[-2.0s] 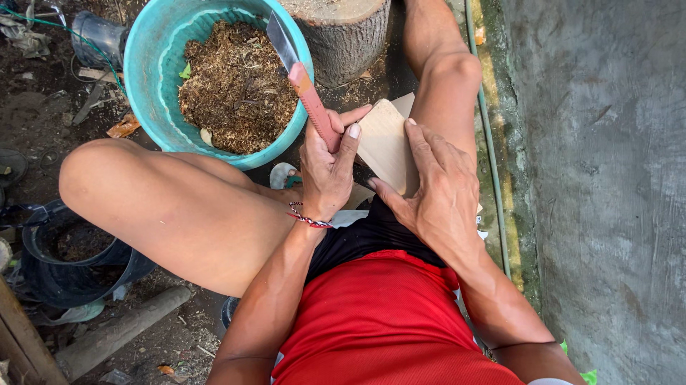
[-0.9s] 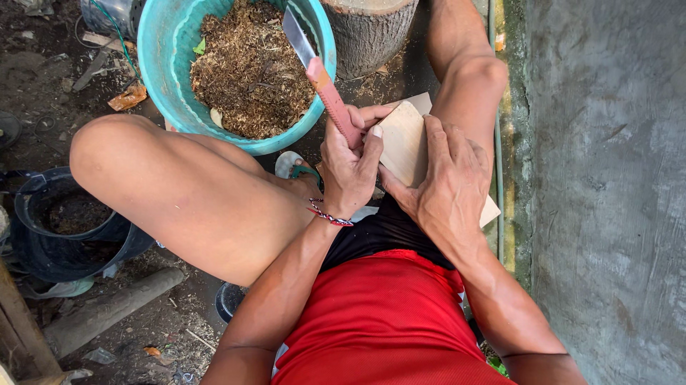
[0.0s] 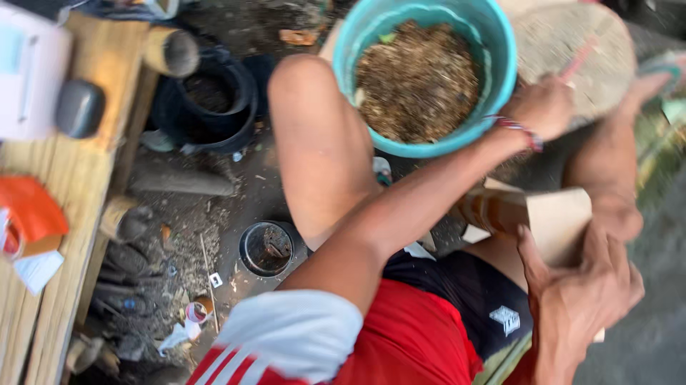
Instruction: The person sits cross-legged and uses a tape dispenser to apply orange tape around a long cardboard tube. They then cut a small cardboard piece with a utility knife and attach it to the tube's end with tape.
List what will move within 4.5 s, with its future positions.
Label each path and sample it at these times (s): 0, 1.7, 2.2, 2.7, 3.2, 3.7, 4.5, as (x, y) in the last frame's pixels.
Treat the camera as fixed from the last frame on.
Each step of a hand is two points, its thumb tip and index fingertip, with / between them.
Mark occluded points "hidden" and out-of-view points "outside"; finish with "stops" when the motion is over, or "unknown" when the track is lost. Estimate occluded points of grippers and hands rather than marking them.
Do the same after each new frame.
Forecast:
pink utility knife: (576, 62) (598, 131) stops
orange tape dispenser: (26, 217) hidden (508, 242) (498, 244) (454, 266) (430, 275) (435, 261)
long cardboard tube: (493, 211) (503, 231) (512, 236) (521, 241) (531, 246) stops
small cardboard strip: (560, 230) (573, 249) (568, 349) (568, 350) (558, 357) stops
right hand: (522, 235)/(579, 234) (506, 236)/(580, 212) (465, 274)/(532, 248) (462, 276)/(523, 249) (546, 311)/(521, 269) (528, 268)/(504, 271) (497, 231)/(487, 236)

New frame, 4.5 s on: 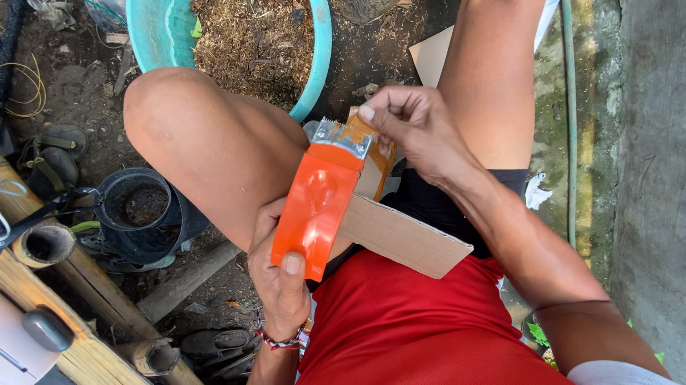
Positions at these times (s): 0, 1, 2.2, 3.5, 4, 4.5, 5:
orange tape dispenser: (322, 201) (323, 204) (302, 108) (257, 37) (338, 97) (316, 140) (342, 223)
long cardboard tube: (373, 160) (376, 137) hidden (350, 125) (361, 129) (371, 133) (372, 129)
small cardboard strip: (404, 235) (404, 235) (435, 181) (358, 129) (374, 194) (378, 225) (430, 267)
left hand: (295, 253)/(317, 227) (306, 232)/(313, 222) (281, 72)/(314, 96) (305, 94)/(279, 59) (379, 146)/(343, 112) (339, 204)/(323, 158) (323, 281)/(338, 234)
right hand: (362, 114)/(362, 126) (387, 177)/(365, 161) (341, 175)/(350, 106) (377, 136)/(412, 74) (382, 200)/(411, 126) (376, 224)/(392, 168) (361, 241)/(378, 198)

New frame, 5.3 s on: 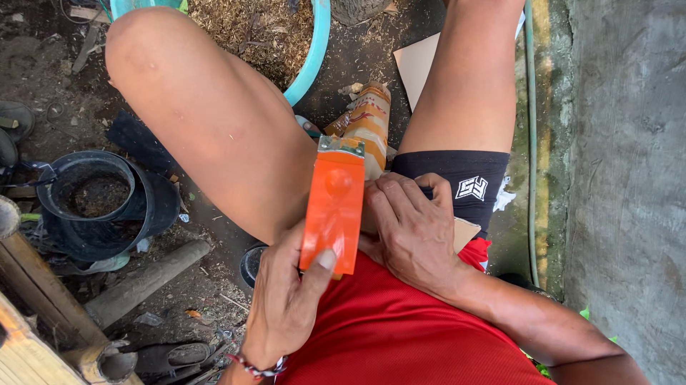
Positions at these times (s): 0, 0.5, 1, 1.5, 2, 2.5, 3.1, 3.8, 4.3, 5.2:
orange tape dispenser: (334, 207) (332, 199) (341, 240) (352, 232) (345, 251) (344, 258) (346, 245) (417, 89) (374, 160) (384, 56)
long cardboard tube: (368, 126) (369, 122) (365, 131) (369, 127) (369, 127) (373, 140) (371, 140) (443, 59) (395, 37) outside
small cardboard strip: (445, 227) (441, 223) (477, 226) (440, 215) (440, 215) (440, 215) (440, 215) (572, 74) (557, 60) outside
left hand: (332, 247)/(331, 227) (317, 245)/(307, 227) (334, 288)/(319, 262) (342, 282)/(329, 256) (341, 296)/(336, 274) (333, 295)/(330, 278) (343, 284)/(331, 273) (402, 92)/(388, 110) (372, 162)/(370, 162) (386, 84)/(383, 72)
right hand: (355, 232)/(368, 191) (356, 226)/(371, 182) (371, 235)/(388, 180) (403, 168)/(390, 146) (381, 135)/(379, 138) (377, 147)/(377, 124) (393, 168)/(371, 132) (412, 87)/(449, 21) (397, 80)/outside outside

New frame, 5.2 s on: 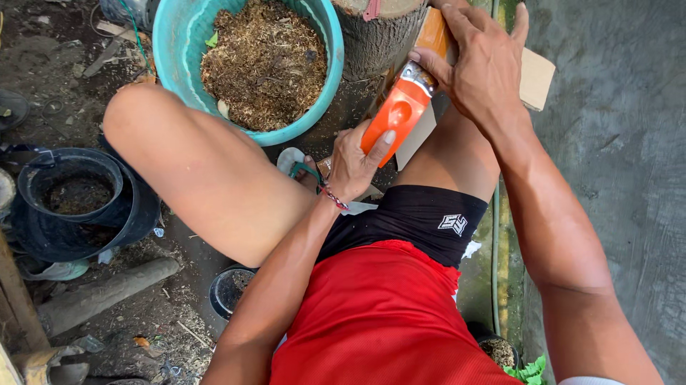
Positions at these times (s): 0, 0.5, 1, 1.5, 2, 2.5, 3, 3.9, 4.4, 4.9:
pink utility knife: (372, 10) (372, 10) (372, 10) (372, 10) (372, 10) (372, 10) (372, 10) (372, 10) (372, 10) outside
orange tape dispenser: (398, 113) (393, 118) (405, 108) outside outside stops
long cardboard tube: (402, 70) (415, 66) (431, 71) (404, 116) (434, 120) (459, 110) (561, 42) (636, 209) (603, 162) (635, 183)
small cardboard strip: (520, 75) (521, 70) (534, 85) (532, 133) (557, 133) (586, 100) outside outside outside outside
left hand: (390, 135)/(385, 127) (393, 127)/(376, 141) (411, 110)/(384, 123) (358, 23)/(336, 15) (421, 114)/(435, 59) (458, 145)/(458, 92) (553, 99)/(533, 5) outside outside outside
right hand: (417, 56)/(442, 4) (415, 73)/(475, 5) (426, 73)/(482, 32) (426, 130)/(468, 83) (442, 148)/(484, 102) (461, 138)/(497, 65) (548, 76)/outside outside outside outside

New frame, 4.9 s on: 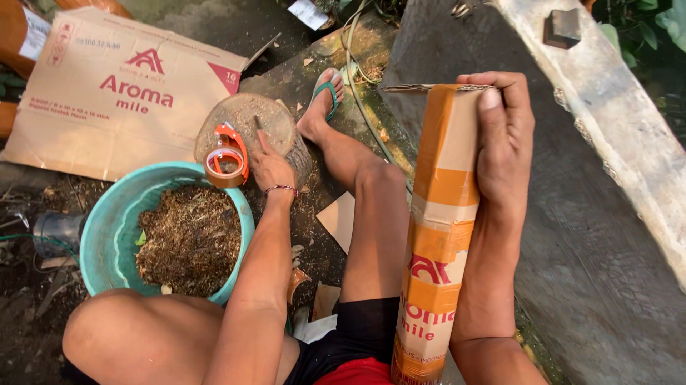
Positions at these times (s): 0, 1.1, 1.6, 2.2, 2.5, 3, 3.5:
pink utility knife: (260, 133) (540, 297) (573, 273) (455, 198) (381, 137) hidden hidden
long cardboard tube: (439, 235) (452, 279) (454, 286) (440, 273) (443, 267) (445, 269) (391, 229)
small cardboard strip: (429, 88) (472, 70) (475, 71) (450, 72) (448, 67) (490, 58) (585, 68)
left hand: (272, 143)/(254, 136) (437, 204)/(424, 186) (478, 173)/(433, 181) (425, 146)/(391, 159) (401, 89)/(369, 108) (470, 186)/(415, 108) (349, 122)/(327, 89)
right hand: (479, 97)/(475, 89) (555, 80)/(541, 73) (547, 79)/(541, 81) (506, 73)/(508, 68) (527, 78)/(518, 77) (492, 91)/(563, 33) (427, 88)/(441, 46)

